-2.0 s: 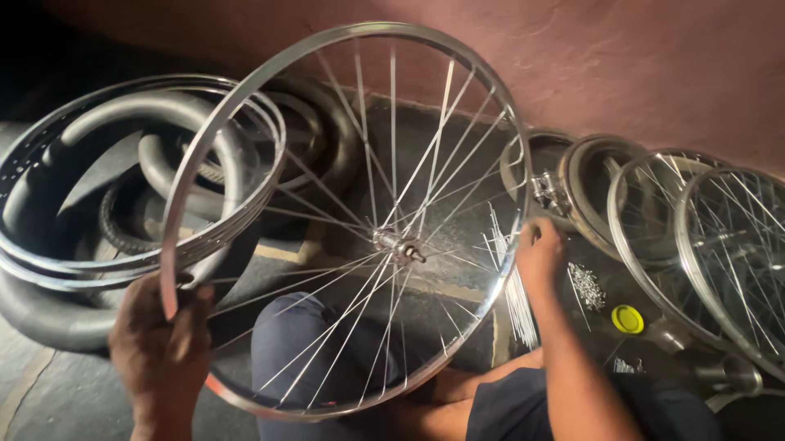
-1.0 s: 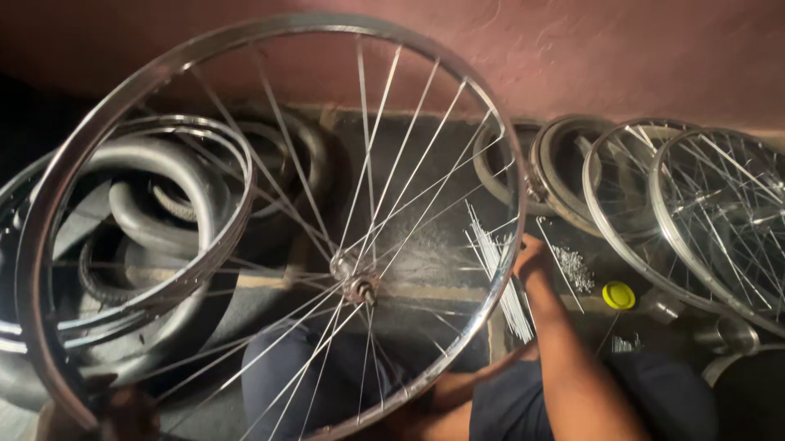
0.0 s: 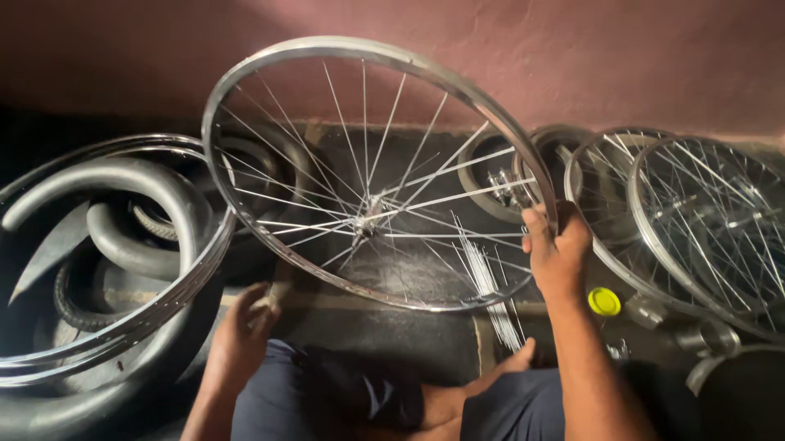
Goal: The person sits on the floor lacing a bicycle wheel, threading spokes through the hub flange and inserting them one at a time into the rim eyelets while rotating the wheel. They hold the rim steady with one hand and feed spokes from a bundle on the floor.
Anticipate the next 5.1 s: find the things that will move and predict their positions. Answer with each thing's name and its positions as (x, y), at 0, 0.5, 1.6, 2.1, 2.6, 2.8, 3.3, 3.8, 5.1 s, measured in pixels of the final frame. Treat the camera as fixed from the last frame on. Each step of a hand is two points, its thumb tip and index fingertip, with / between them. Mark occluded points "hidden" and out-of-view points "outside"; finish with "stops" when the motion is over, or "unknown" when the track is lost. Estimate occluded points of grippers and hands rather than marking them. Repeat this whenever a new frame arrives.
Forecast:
silver spoked bicycle wheel: (374, 196) (378, 181) (334, 192) (331, 197) (330, 197) (329, 200) (344, 199) (363, 220) (404, 226)
left hand: (275, 310)/(263, 287) (328, 316)/(320, 286) (336, 349)/(300, 318) (323, 278)/(274, 196) (313, 289)/(268, 202) (317, 296)/(272, 208) (328, 293)/(290, 208) (343, 191)/(336, 132) (399, 224)/(384, 139)
right hand: (526, 211)/(535, 216) (495, 225)/(514, 234) (384, 223)/(390, 225) (385, 239)/(390, 239) (396, 226)/(402, 215) (378, 235)/(391, 228) (386, 247)/(395, 222) (403, 192)/(427, 167) (437, 140)/(439, 135)

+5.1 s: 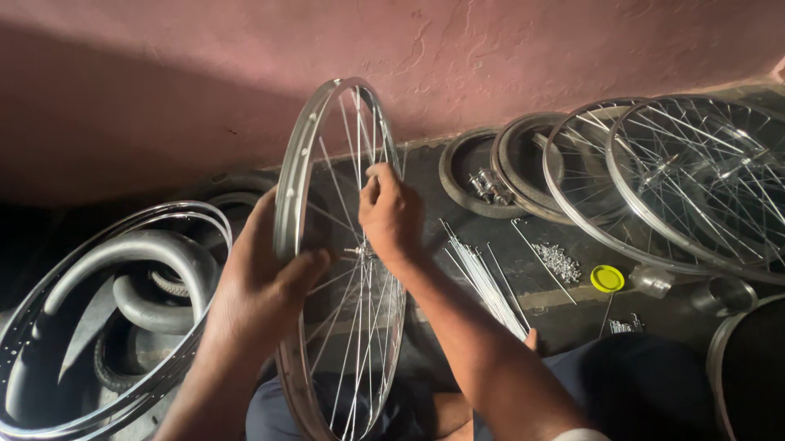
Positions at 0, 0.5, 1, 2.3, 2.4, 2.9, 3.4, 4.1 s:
silver spoked bicycle wheel: (343, 260) (343, 262) (346, 234) (337, 251) (336, 257) (343, 271) (340, 277) (347, 266)
small metal spoke nipple: hidden hidden hidden (500, 196) (465, 198) (333, 161) hidden hidden
left hand: (317, 264)/(298, 196) (290, 163)/(317, 168) (292, 150)/(318, 168) (312, 222)/(328, 187) (313, 224)/(333, 177) (333, 238)/(350, 165) (337, 240)/(344, 173) (343, 235)/(348, 169)
right hand: (370, 175)/(370, 171) (343, 231)/(348, 210) (530, 231)/(530, 228) (501, 204)/(504, 191) (472, 205)/(470, 195) (332, 161)/(337, 145) (316, 169)/(330, 161) (326, 162)/(338, 158)

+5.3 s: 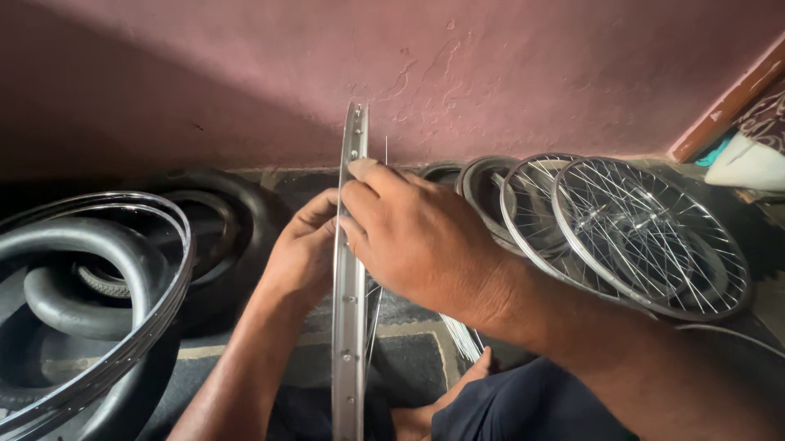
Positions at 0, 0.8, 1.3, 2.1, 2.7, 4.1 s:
left hand: (346, 209)/(359, 197) (339, 202)/(361, 194) (334, 209)/(355, 187) (349, 214)/(361, 202) (355, 223)/(365, 215) (351, 258)/(342, 217)
right hand: (343, 224)/(352, 200) (348, 221)/(348, 190) (349, 227)/(351, 191) (399, 265)/(402, 284) (394, 269)/(399, 287) (370, 205)/(367, 199)

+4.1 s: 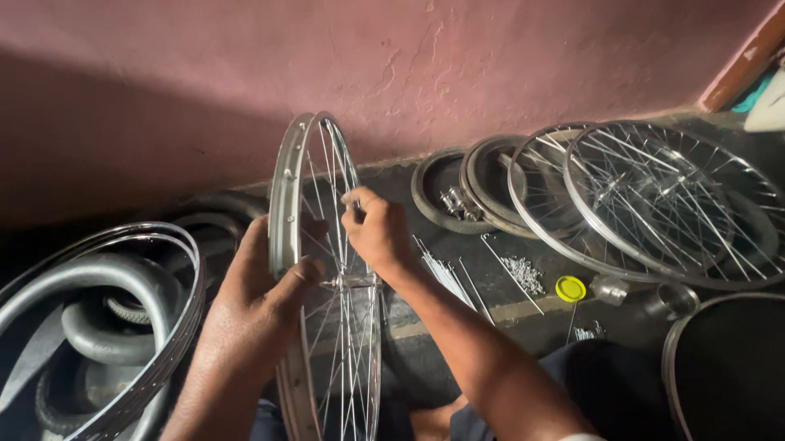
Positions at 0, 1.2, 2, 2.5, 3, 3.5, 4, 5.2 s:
silver spoked bicycle wheel: (329, 282) (329, 270) (328, 261) (334, 268) (341, 275) (350, 285) (370, 288) (355, 284)
left hand: (309, 273)/(302, 230) (278, 213)/(306, 217) (249, 184)/(271, 181) unknown
right hand: (350, 208)/(346, 202) (392, 255)/(400, 280) (421, 261)/(428, 262) (542, 299)/(546, 293) (547, 273)/(554, 272) (462, 232)/(459, 221) (362, 229)/(351, 210) (336, 241)/(339, 218)

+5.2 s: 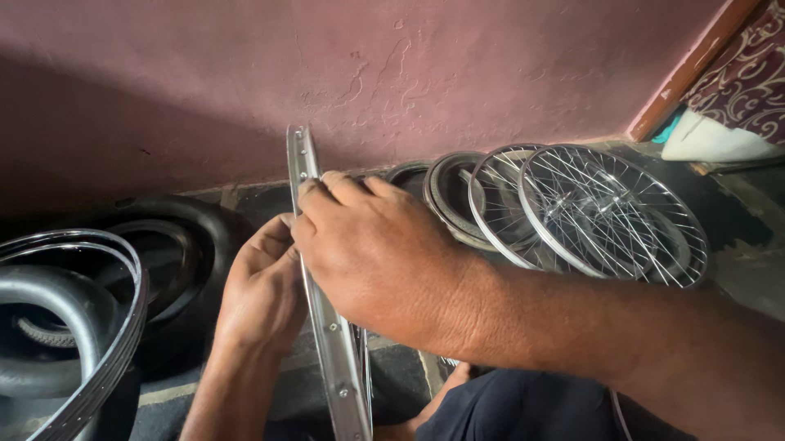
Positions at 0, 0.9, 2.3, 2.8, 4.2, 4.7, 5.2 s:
silver spoked bicycle wheel: (329, 300) (333, 302) (329, 295) (315, 298) (311, 296) (313, 288) (303, 271)
left hand: (307, 233)/(313, 224) (313, 230)/(337, 220) (307, 237)/(322, 233) (304, 259)/(314, 245) (293, 278)/(284, 241) (261, 242)/(271, 224) (233, 242)/(265, 230)
right hand: (315, 256)/(318, 231) (315, 258)/(324, 224) (390, 256)/(404, 265) (375, 292)/(377, 302) (332, 218)/(332, 214) (318, 258)/(321, 249) (465, 279)/(459, 269)

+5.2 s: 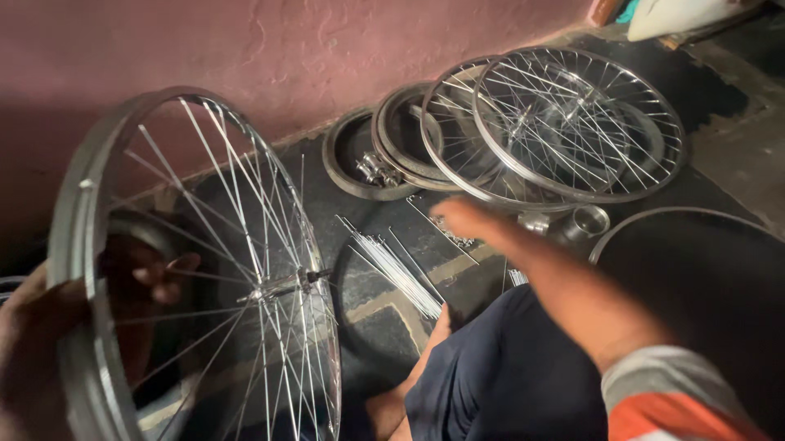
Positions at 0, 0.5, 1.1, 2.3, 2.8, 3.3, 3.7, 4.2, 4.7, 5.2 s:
silver spoked bicycle wheel: (215, 288) (213, 272) (241, 302) (241, 382) (266, 357) (263, 351) (259, 350) (246, 347) (245, 336) (238, 337)
left hand: (97, 284)/(149, 253) (122, 268)/(159, 245) (198, 309)/(228, 269) (218, 344)/(221, 276) (223, 298)/(244, 274) (226, 298)/(249, 265) (233, 298)/(252, 267) (204, 313)/(228, 256) (208, 298)/(240, 261) (198, 308)/(232, 265)
right hand: (436, 228)/(428, 218) (474, 231)/(473, 226) (419, 197)/(411, 187) (180, 341)/(170, 316) (201, 321)/(194, 301) (185, 329)/(191, 307) (185, 333)/(192, 311) (192, 369)/(200, 351) (178, 363)/(193, 339) (169, 361)/(175, 337)

